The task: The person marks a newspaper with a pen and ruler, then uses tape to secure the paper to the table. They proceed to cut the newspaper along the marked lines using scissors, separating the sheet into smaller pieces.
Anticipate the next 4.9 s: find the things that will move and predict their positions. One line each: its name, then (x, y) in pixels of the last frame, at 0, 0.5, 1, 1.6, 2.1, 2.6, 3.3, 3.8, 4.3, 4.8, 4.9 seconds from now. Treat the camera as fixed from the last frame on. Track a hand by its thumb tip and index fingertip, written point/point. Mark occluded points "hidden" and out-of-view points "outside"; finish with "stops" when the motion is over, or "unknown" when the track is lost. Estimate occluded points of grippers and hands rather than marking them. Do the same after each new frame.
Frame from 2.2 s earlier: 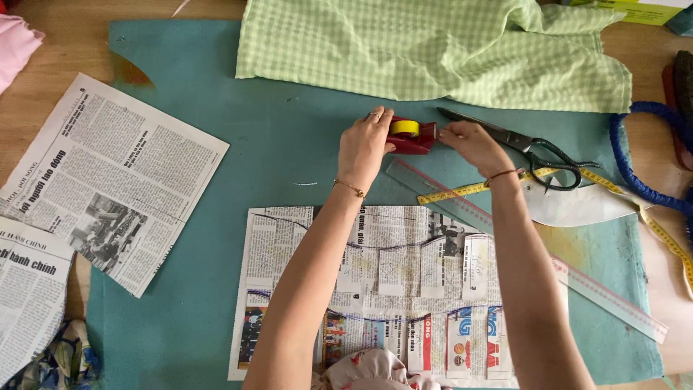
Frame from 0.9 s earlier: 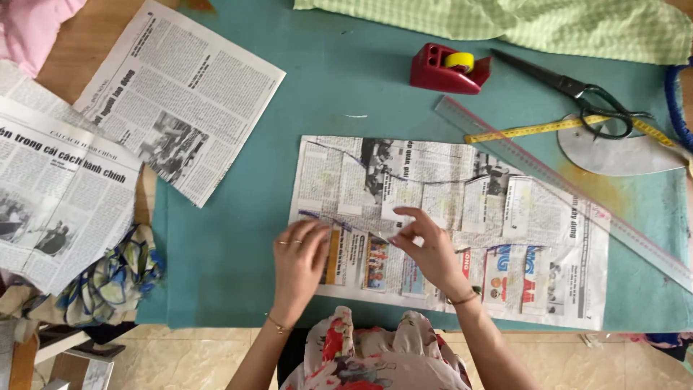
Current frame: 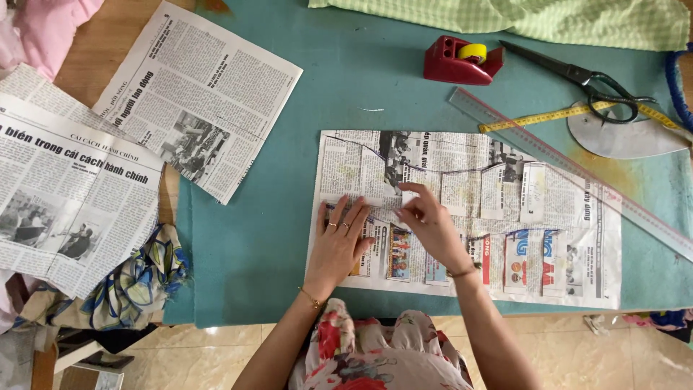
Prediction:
piece of clear adhesive tape: (388, 210) (372, 204) hidden hidden hidden hidden hidden hidden hidden hidden hidden
piece of clear adhesive tape: hidden hidden hidden (482, 52) (486, 73) (488, 115) (413, 267) (376, 227) (369, 206) hidden hidden
left hand: (374, 240)/(367, 208) (373, 236)/(367, 208) (376, 236)/(369, 209) (459, 67)/(456, 41) (454, 77)/(454, 45) (476, 92)/(469, 58) (399, 267)/(394, 268) (369, 234)/(368, 232) (365, 203)/(355, 204) (344, 196)/(325, 187) (349, 196)/(335, 185)
right hand: (398, 212)/(400, 186) (374, 200)/(389, 188) (418, 173)/(444, 148) (484, 48)/(492, 50) (491, 74)/(488, 79) (516, 117)/(503, 120) (432, 262)/(434, 236) (386, 234)/(391, 229) (376, 211)/(385, 208) (377, 210)/(400, 197) (396, 200)/(415, 183)

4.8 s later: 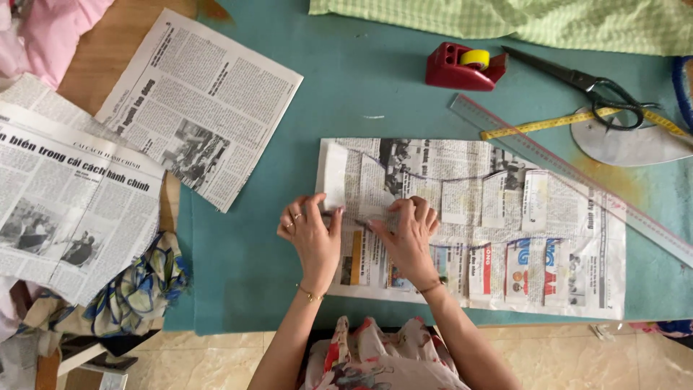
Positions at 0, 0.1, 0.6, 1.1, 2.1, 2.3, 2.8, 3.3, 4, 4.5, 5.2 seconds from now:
piece of clear adhesive tape: hidden hidden hidden (490, 71) (543, 153) (565, 225) (521, 251) (521, 255) hidden hidden hidden
left hand: (340, 208)/(320, 199) (344, 209)/(330, 198) (441, 113)/(447, 72) (455, 89)/(453, 56) (449, 149)/(459, 116) (474, 282)/(483, 258) (516, 309)/(529, 276) (514, 309)/(524, 273) (520, 298)/(529, 254) (471, 102)/(468, 62) (452, 86)/(451, 51)
right hand: (372, 222)/(396, 208) (392, 212)/(411, 195) (495, 74)/(497, 57) (496, 60)/(502, 61) (563, 152)/(551, 151) (581, 230)/(574, 228) (528, 250)/(529, 244) (526, 257)/(564, 242) (515, 124)/(523, 111) (480, 61)/(485, 60) (489, 89)/(490, 91)

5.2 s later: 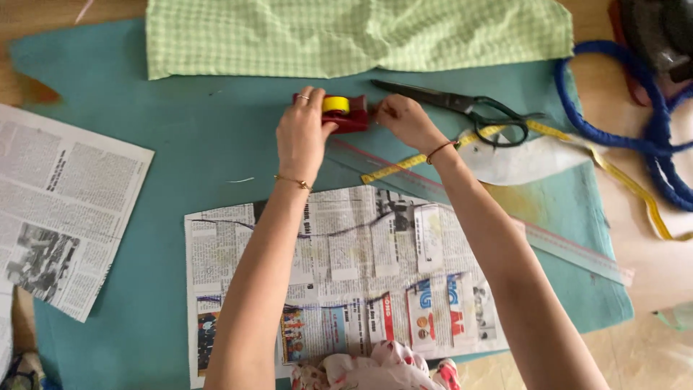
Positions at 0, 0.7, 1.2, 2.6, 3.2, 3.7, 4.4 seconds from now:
piece of clear adhesive tape: (370, 109) (467, 268) (466, 274) hidden hidden hidden hidden
piece of clear adhesive tape: hidden hidden hidden hidden (376, 117) (372, 296) (283, 350)
left hand: (335, 128)/(323, 94) (463, 336)/(477, 304) (466, 337)/(481, 305) (414, 224)/(414, 222) (340, 129)/(328, 103) (376, 299)/(369, 292) (262, 362)/(255, 343)
right hand: (383, 119)/(386, 120) (475, 264)/(476, 263) (472, 275)/(479, 268) (362, 104)/(365, 101) (384, 120)/(381, 122) (387, 297)/(378, 292) (318, 349)/(317, 347)

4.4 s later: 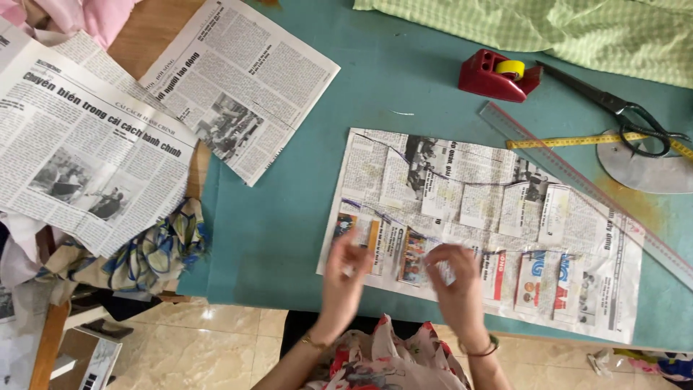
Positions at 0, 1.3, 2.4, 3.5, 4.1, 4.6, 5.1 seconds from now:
newspaper sheet with blue pattern lines: (479, 229) (479, 229) (479, 229) (499, 235) (516, 235) (498, 234) (498, 234)
clear ruler with red markings: (602, 206) (602, 206) (602, 206) (637, 235) (664, 221) (690, 213) outside
piece of clear adhesive tape: (396, 256) (364, 205) hidden hidden hidden hidden hidden
left hand: (376, 259)/(373, 242) (345, 221)/(352, 196) (413, 289)/(423, 249) (485, 300)/(487, 259) (486, 291)/(487, 253) (466, 278)/(465, 242) (523, 316)/(524, 275)
right hand: (427, 265)/(428, 261) (393, 206)/(374, 207) (452, 311)/(459, 282) (615, 254)/(625, 250) (663, 244)/(692, 247) (684, 230)/outside (675, 200)/outside

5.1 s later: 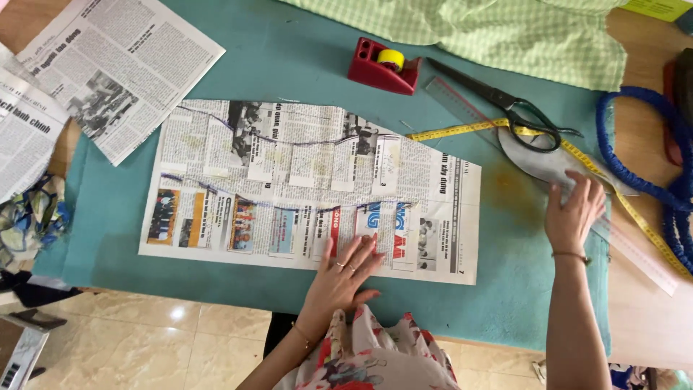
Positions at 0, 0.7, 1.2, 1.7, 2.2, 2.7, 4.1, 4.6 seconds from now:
large black tailor's scissors: (504, 101) (514, 99) (568, 140) (489, 349) (420, 384) (420, 341) (420, 318) (422, 309)
left hand: (379, 292)/(380, 250) (384, 289)/(380, 265) (379, 289)/(378, 267) (408, 287)/(416, 244) (406, 288)/(411, 251) (402, 286)/(407, 261) (403, 284)/(410, 253) (401, 281)/(411, 251)
right hand: (551, 187)/(568, 176) (549, 138)/(565, 120) (607, 196)/(626, 200) (497, 386)/(478, 338) outside (415, 372)/(418, 348) (416, 343)/(416, 326) (419, 328)/(409, 313)

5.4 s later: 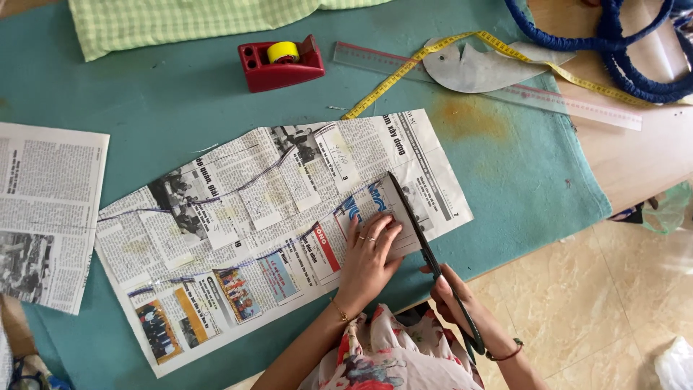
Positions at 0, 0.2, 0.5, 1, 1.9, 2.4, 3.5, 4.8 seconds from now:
large black tailor's scissors: (430, 260) (445, 261) (461, 251) (457, 208) (449, 194) (440, 190) (411, 183) (379, 196)
left hand: (401, 257)/(399, 226) (398, 253)/(402, 229) (387, 292)/(394, 270) (374, 263)/(348, 249) (380, 264)/(353, 250) (377, 262)/(348, 249) (376, 260)/(345, 248) (327, 263)/(289, 263)
right hand: (438, 279)/(421, 271) (464, 283)/(440, 270) (499, 265)/(475, 268) (493, 194)/(456, 210) (483, 195)/(454, 197) (470, 194)/(445, 192) (440, 188)/(414, 177) (408, 200)/(387, 193)

